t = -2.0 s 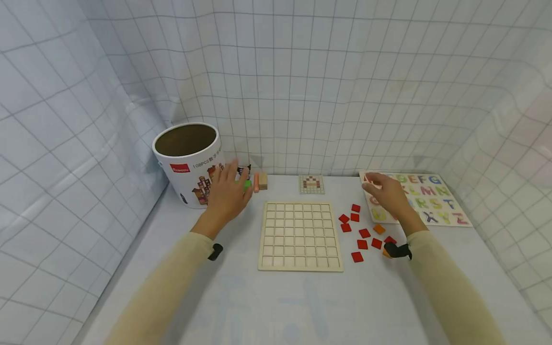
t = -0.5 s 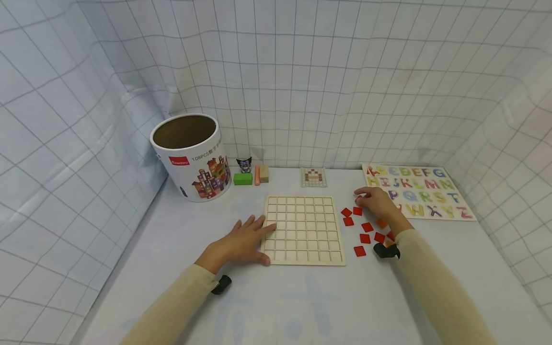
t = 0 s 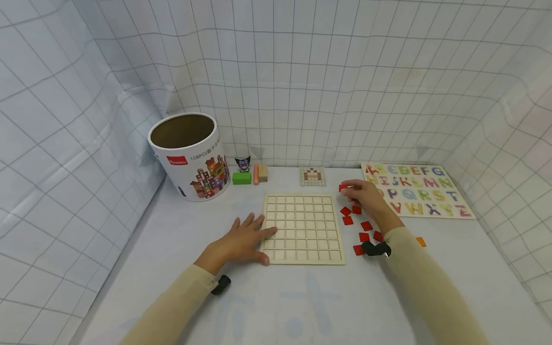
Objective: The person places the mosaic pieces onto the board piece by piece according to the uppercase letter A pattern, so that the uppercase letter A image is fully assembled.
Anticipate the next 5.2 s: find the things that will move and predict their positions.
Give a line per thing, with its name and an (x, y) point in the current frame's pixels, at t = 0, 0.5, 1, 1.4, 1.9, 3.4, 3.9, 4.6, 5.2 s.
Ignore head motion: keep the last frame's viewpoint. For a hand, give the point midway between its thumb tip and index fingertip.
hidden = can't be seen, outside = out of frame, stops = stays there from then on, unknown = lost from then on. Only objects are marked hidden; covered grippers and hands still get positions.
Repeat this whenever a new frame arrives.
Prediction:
red square mosaic tile: (343, 187) (304, 194) (299, 198) stops
red square mosaic tile: (356, 210) (356, 210) (356, 210) (356, 210) (356, 210) (357, 209) (367, 201) (344, 192) (310, 205)
right hand: (332, 187) (293, 194) (290, 198) (289, 197) (290, 198) (348, 212) (354, 197) (333, 191) (301, 205)

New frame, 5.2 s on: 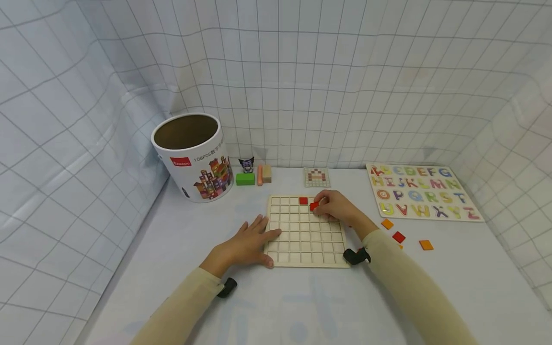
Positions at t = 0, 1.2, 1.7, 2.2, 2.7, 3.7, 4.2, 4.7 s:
red square mosaic tile: (351, 213) (351, 213) (351, 213) (349, 212) (352, 211) (320, 196) (296, 204) (294, 208)
right hand: (305, 206) (355, 208) (356, 211) (339, 211) (340, 212) (311, 196) (286, 205) (285, 208)

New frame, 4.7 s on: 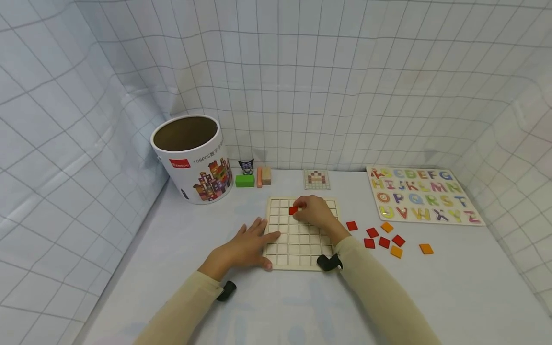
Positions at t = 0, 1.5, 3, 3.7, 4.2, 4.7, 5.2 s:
red square mosaic tile: (364, 256) (364, 256) (350, 240) (325, 220) stops
right hand: (285, 210) (356, 256) (338, 240) (314, 220) (317, 215) (346, 218) (342, 226)

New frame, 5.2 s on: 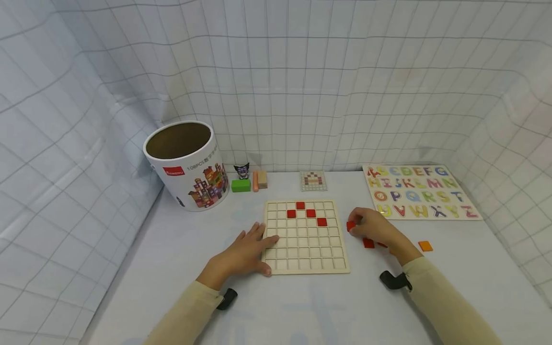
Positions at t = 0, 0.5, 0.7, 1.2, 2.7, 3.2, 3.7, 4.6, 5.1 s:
red square mosaic tile: (351, 225) (353, 212) (345, 207) (307, 213) (281, 223) stops
red square mosaic tile: (370, 232) (370, 232) (370, 232) (370, 232) (370, 232) (370, 232) (368, 231) (355, 223) (326, 229)
right hand: (340, 227) (340, 211) (334, 207) (297, 214) (295, 224) (358, 226) (357, 233) (345, 224) (317, 231)

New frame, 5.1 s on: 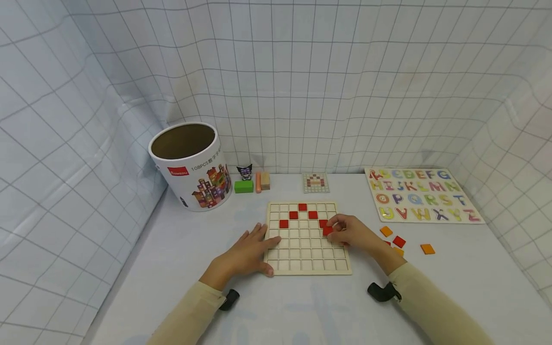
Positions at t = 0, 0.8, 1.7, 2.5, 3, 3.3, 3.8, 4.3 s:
red square mosaic tile: hidden hidden (369, 245) (365, 228) (299, 232) (289, 228) (286, 229) (283, 232)
right hand: (319, 232) (316, 232) (358, 246) (347, 230) (288, 233) (278, 230) (275, 231) (274, 233)

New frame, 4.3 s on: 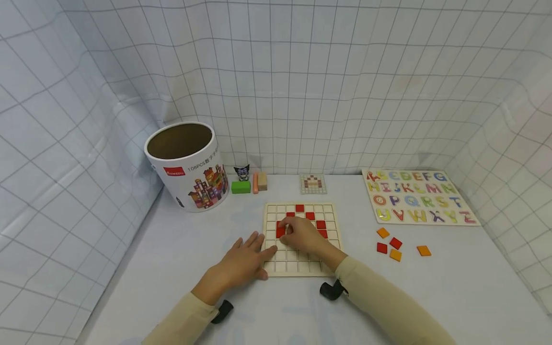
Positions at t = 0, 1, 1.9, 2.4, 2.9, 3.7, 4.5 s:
red square mosaic tile: (395, 242) (395, 242) (395, 242) (394, 241) (401, 239) (366, 230) (325, 243)
right hand: (271, 234) (280, 234) (386, 241) (382, 244) (387, 236) (355, 230) (314, 244)

